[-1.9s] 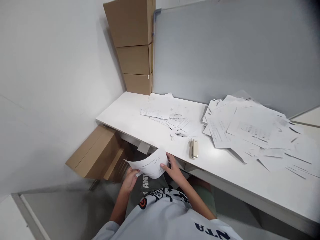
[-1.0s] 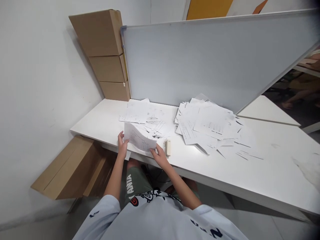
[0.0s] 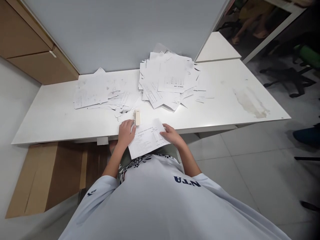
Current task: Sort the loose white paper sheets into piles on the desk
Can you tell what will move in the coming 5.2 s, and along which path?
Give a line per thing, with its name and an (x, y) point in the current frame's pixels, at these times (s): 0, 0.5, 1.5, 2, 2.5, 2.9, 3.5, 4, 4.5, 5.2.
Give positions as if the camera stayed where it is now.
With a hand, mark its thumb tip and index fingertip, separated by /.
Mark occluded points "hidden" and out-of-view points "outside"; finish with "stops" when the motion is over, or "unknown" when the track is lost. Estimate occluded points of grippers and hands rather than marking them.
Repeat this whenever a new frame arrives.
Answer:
white printed paper sheets: (147, 139) (150, 127) (188, 104) (168, 80) stops
white sheets with faint markings: hidden hidden (86, 96) (84, 93) (82, 96) (84, 99) (90, 110) (91, 132) (92, 133) (102, 135)
left hand: (135, 126)/(135, 122) (138, 120)/(139, 111) (120, 119)/(122, 116) (102, 102)/(100, 98) (105, 107)/(107, 101) (102, 106)/(97, 99) (110, 114)/(99, 110) (109, 135)/(106, 130) (109, 134)/(108, 132) (107, 136)/(110, 130)
right hand: (160, 132)/(158, 127) (163, 126)/(162, 116) (203, 108)/(207, 100) (187, 101)/(192, 97) (182, 109)/(186, 105) (181, 109)/(184, 105) (180, 110)/(182, 106) (182, 111)/(183, 107) (176, 117)/(174, 115) (118, 130)/(118, 125)

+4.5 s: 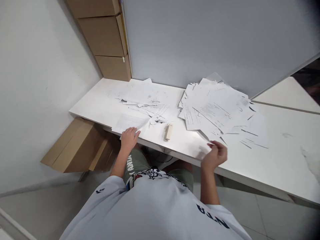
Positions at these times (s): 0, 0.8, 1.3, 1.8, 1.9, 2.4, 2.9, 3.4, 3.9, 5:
white sheets with faint markings: (130, 125) (138, 130) (135, 128) (138, 125) (140, 125) (148, 116) (163, 127) (211, 139) (196, 146) (172, 155)
plain white paper sheet: hidden hidden hidden (122, 114) (126, 116) (130, 119) stops
left hand: (139, 131)/(138, 129) (138, 132)/(141, 129) (126, 103)/(121, 102) (129, 110)/(129, 111) (135, 122)/(136, 122) (148, 136)/(153, 130) (144, 123)/(140, 113) (188, 139)/(186, 130) (169, 147)/(163, 139) (154, 147)/(150, 137)
right hand: (214, 146)/(213, 143) (148, 132)/(149, 127) (149, 131)/(150, 124) (150, 128)/(150, 121) (150, 128)/(150, 121) (157, 124)/(151, 122) (181, 133)/(179, 130) (227, 148)/(229, 143) (214, 153)/(215, 152) (190, 161)/(190, 152)

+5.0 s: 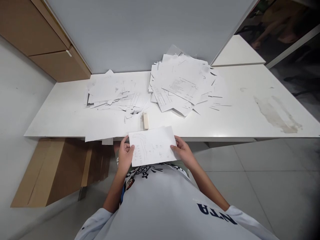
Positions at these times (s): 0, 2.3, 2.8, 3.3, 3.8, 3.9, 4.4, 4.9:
white sheets with faint markings: (153, 146) (186, 87) stops
plain white paper sheet: (102, 126) (85, 122) (89, 123) stops
blank white paper sheets: (106, 89) (106, 89) (106, 97) (104, 94) (141, 105) (148, 108) (182, 117) (170, 135)
left hand: (133, 144)/(128, 136) (98, 127)/(100, 125) (97, 130)/(99, 126) (97, 131)/(98, 126) (111, 106)/(128, 105) (123, 107)/(134, 106) (163, 118)/(160, 115) (150, 140)/(145, 135)
right hand: (171, 146)/(169, 136) (177, 90)/(187, 78) (110, 105)/(113, 100) (112, 94)/(114, 96) (162, 109)/(163, 105) (171, 113)/(171, 109) (196, 119)/(198, 116) (189, 134)/(188, 132)

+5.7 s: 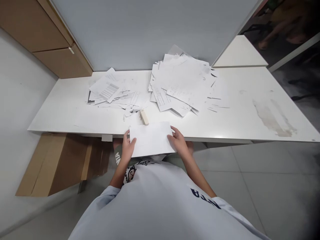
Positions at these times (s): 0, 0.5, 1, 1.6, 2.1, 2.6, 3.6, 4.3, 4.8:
blank white paper sheets: (151, 139) (150, 137) (152, 129) (167, 121) (186, 82) stops
white sheets with lines of text: (106, 89) (106, 89) (106, 89) (106, 89) (106, 89) (107, 96) (111, 105) (153, 113) (178, 118)
left hand: (135, 138)/(129, 131) (135, 139)/(126, 132) (157, 114)/(154, 104) (161, 123)/(158, 110) (128, 161)/(127, 154) (127, 156)/(126, 151) (125, 155)/(126, 150) (137, 115)/(125, 105) (158, 119)/(156, 115)
right hand: (168, 136)/(168, 127) (167, 132)/(164, 123) (163, 124)/(160, 117) (180, 115)/(176, 108) unknown

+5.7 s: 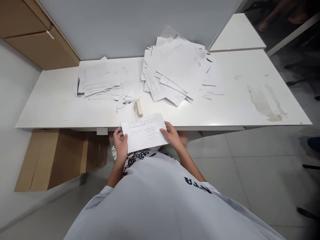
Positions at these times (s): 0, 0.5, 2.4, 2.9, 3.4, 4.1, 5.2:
white sheets with lines of text: (145, 133) (147, 127) (180, 69) stops
white sheets with printed form: (95, 75) (95, 75) (95, 75) (93, 80) (93, 75) (95, 104) (99, 115)
left hand: (127, 133)/(120, 128) (124, 126)/(121, 119) (104, 82)/(98, 79) (98, 81)/(98, 83) (102, 79)/(92, 78) (86, 114)/(90, 109) (106, 125)/(98, 113)
right hand: (160, 129)/(160, 123) (163, 123)/(164, 118) (197, 100)/(201, 96) (195, 98)/(196, 95) unknown

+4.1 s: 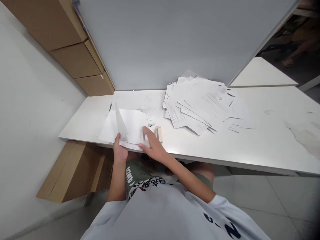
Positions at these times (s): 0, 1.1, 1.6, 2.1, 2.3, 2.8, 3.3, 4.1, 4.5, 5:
white sheets with printed form: (129, 126) (133, 136) (136, 146) (137, 151) (134, 149) (131, 145) (165, 163) (167, 145) (159, 145) (184, 160)
left hand: (118, 133)/(121, 128) (132, 144)/(128, 132) (140, 160)/(144, 143) (124, 157)/(123, 152) (122, 156)/(120, 149) (118, 140)/(116, 135) (143, 161)/(140, 152) (169, 131)/(176, 127) (168, 125)/(172, 125) (122, 140)/(122, 135)
right hand: (140, 145)/(143, 128) (143, 152)/(144, 130) (149, 149)/(150, 139) (151, 149)/(152, 148) (152, 147)/(153, 146) (150, 141)/(149, 140) (182, 161)/(182, 153) (186, 146)/(186, 139) (168, 156)/(164, 146) (211, 165)/(199, 153)

